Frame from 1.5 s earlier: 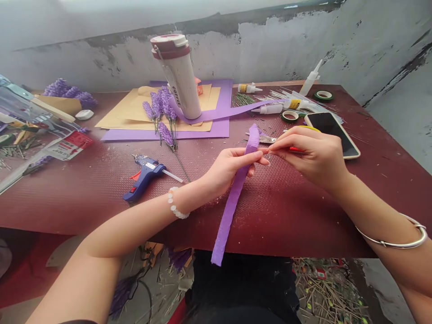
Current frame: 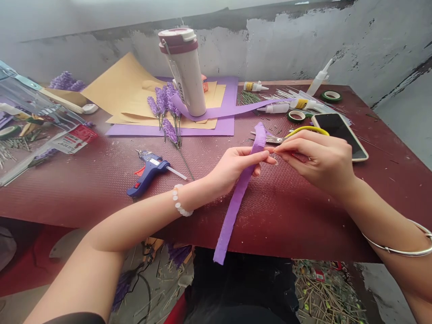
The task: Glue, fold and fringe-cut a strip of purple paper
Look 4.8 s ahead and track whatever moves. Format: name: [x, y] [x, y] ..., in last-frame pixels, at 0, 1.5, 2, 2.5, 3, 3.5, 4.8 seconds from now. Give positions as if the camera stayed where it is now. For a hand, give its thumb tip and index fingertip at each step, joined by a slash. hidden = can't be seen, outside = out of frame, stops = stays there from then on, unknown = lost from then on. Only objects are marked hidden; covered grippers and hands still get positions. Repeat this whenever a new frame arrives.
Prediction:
red and yellow handled scissors: [284, 141] [290, 146] [309, 143] [302, 152] [296, 155] [296, 157] [301, 158]
left hand: [283, 154]/[275, 158] [280, 143]/[252, 161] [251, 142]/[256, 144] [254, 141]/[259, 150] [264, 145]/[267, 158] [264, 146]/[266, 158] [271, 145]/[280, 159]
right hand: [275, 149]/[268, 159] [295, 159]/[299, 150] [301, 155]/[315, 151] [294, 165]/[313, 161] [293, 161]/[307, 160] [294, 163]/[312, 160] [294, 175]/[325, 168]

